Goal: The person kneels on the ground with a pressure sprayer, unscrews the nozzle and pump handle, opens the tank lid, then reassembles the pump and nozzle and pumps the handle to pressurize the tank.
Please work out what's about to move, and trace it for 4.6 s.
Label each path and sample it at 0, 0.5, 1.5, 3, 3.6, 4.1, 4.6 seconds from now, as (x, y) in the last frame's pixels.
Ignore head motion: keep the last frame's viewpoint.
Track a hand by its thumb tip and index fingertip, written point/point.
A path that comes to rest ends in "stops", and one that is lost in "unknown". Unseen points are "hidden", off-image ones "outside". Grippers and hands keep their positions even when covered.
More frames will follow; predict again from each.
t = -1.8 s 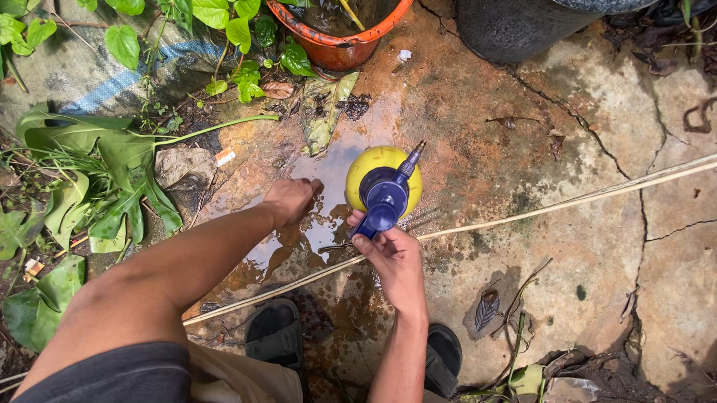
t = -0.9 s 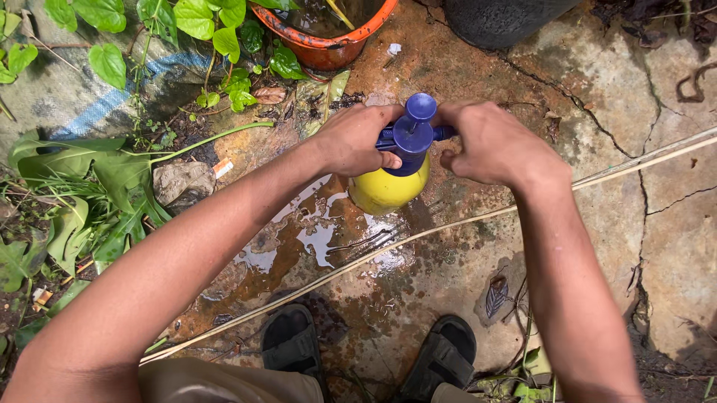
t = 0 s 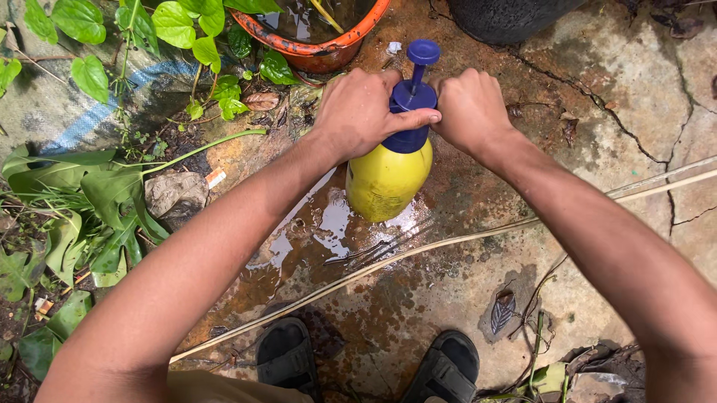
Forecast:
yellow sprayer tank: (388, 176) (396, 204) (398, 208) (386, 211) stops
blue sprayer pump head: (410, 110) (432, 171) (418, 156) (387, 199) stops
left hand: (439, 122)/(389, 100) (435, 210)/(408, 153) (440, 190)/(396, 152) (403, 233)/(379, 178) (400, 236)/(376, 179) stops
right hand: (436, 110)/(443, 102) (450, 215)/(436, 191) (445, 150)/(449, 146) (473, 204)/(467, 201) (455, 212)/(445, 199) (451, 205)/(457, 214) (457, 218)/(476, 217)

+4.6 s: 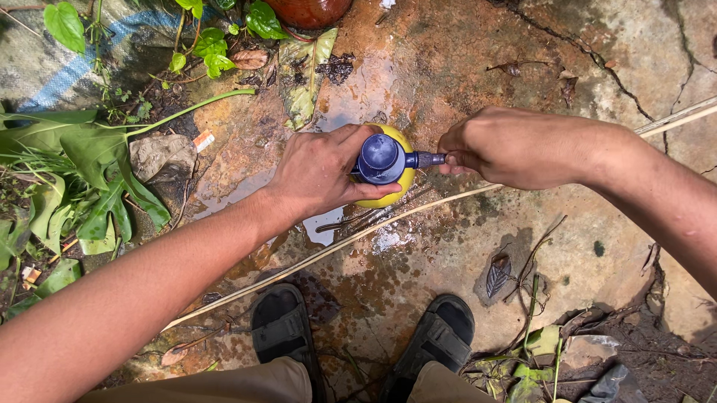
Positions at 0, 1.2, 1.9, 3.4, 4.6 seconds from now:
yellow sprayer tank: (380, 168) (384, 161) (360, 183) stops
blue sprayer pump head: (381, 160) (381, 152) (377, 181) stops
left hand: (396, 198)/(374, 137) (407, 177)/(344, 115) (274, 191)/(274, 190) (342, 92)/(353, 85) (351, 104)/(363, 104)
right hand: (453, 173)/(472, 173) (464, 135)/(456, 153) (397, 234)/(385, 225) (388, 235)/(374, 230) (388, 240)/(371, 213)

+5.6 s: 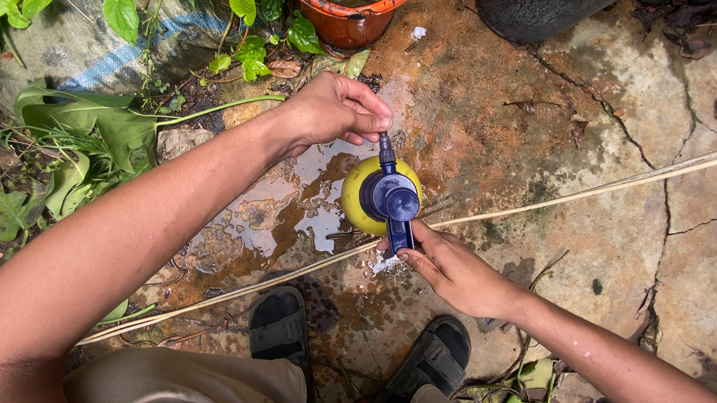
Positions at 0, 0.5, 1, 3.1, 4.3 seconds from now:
blue sprayer pump head: (393, 198) (392, 197) (392, 197) (361, 194) (383, 190)
left hand: (386, 120)/(388, 115) (387, 123)/(384, 115) (393, 121)/(375, 112) (360, 115)/(350, 134) (391, 126)/(391, 139)

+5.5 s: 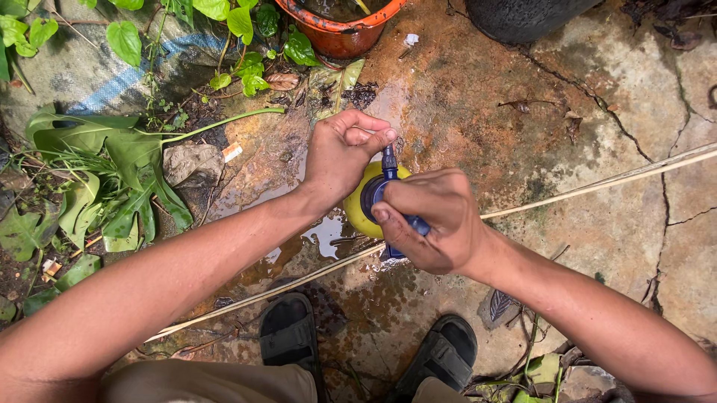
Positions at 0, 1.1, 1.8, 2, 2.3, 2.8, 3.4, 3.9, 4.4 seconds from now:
yellow sprayer tank: (373, 201) (387, 216) (388, 225) (389, 223) (388, 223) (382, 220) (378, 206) (386, 200) (392, 203)
blue sprayer pump head: (388, 200) (396, 260) (394, 236) (395, 236) (393, 233) (392, 230) (391, 209) (395, 202) (404, 208)
left hand: (393, 134)/(389, 128) (408, 215)/(408, 206) (404, 179)/(403, 175) (405, 179)/(403, 175) (404, 176)/(402, 172) (397, 172)/(405, 165) (358, 240)/(376, 167) (385, 238)/(380, 158) (373, 246)/(403, 168)
right hand: (377, 207)/(401, 227) (406, 343)/(432, 311) (391, 302)/(376, 275) (390, 290)/(378, 273) (390, 286)/(378, 273) (389, 284)/(377, 268) (392, 255)/(372, 251) (373, 248)/(383, 261) (399, 260)/(398, 257)

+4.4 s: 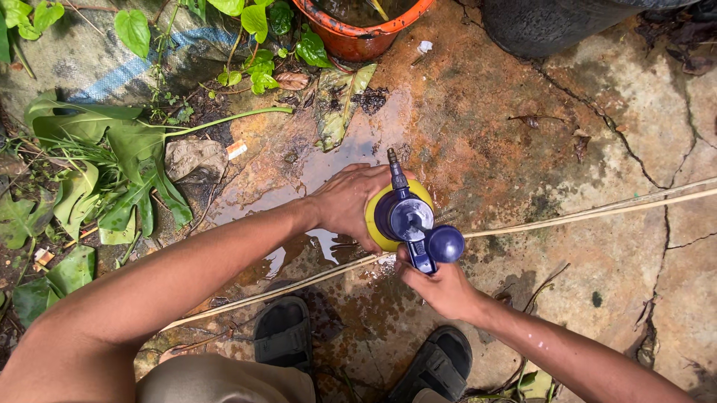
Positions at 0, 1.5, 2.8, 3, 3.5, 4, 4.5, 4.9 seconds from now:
yellow sprayer tank: (397, 213) (398, 212) (385, 224) stops
blue sprayer pump head: (407, 217) (403, 212) (398, 206) (397, 208) (393, 208) (631, 96) (672, 120) (559, 152)
left hand: (374, 254)/(408, 178) (401, 253)/(382, 165) (320, 215)/(328, 168) (325, 196)/(331, 158) (321, 203)/(329, 174) (336, 171)/(340, 150) (446, 247)/(455, 200) (483, 330)/(502, 317)
right hand: (399, 270)/(398, 266) (414, 272)/(419, 254) (440, 257)/(461, 241) (433, 205)/(401, 157) (384, 239)/(384, 182) (669, 109)/(664, 37) outside/(682, 99) (619, 123)/(563, 141)

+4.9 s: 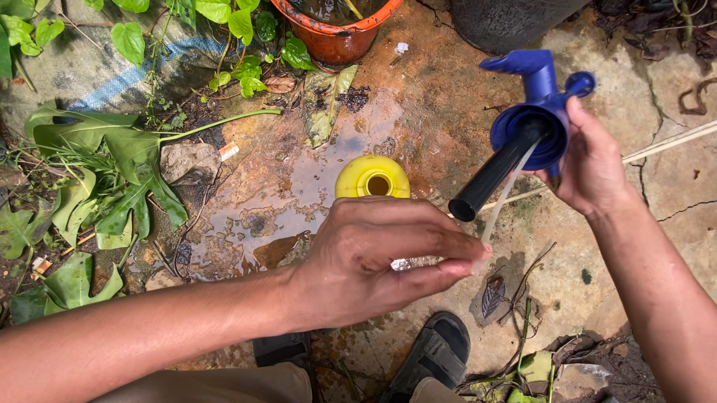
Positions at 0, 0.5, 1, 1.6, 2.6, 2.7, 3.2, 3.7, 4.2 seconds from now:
yellow sprayer tank: (372, 188) (372, 188) (372, 188) (372, 188) (372, 188) (372, 188) (372, 188) (356, 216) (357, 208)
blue sprayer pump head: (531, 130) (533, 143) (400, 147) (404, 179) (404, 200) (392, 191) (331, 63) (342, 78) (355, 85)
left hand: (462, 273)/(478, 256) (421, 158)/(456, 183) (422, 173)/(402, 133) (413, 220)/(400, 177) (401, 229)/(390, 208) (393, 223)/(385, 203) (351, 91)/(345, 77) (359, 90)/(354, 66) (372, 79)/(369, 87)
right hand: (581, 96)/(534, 119) (572, 121)/(521, 96) (518, 152)/(443, 153) (529, 159)/(482, 132) (479, 182)/(483, 194) (522, 139)/(518, 165) (422, 188)/(424, 124) (380, 267)/(357, 234) (386, 250)/(367, 212)

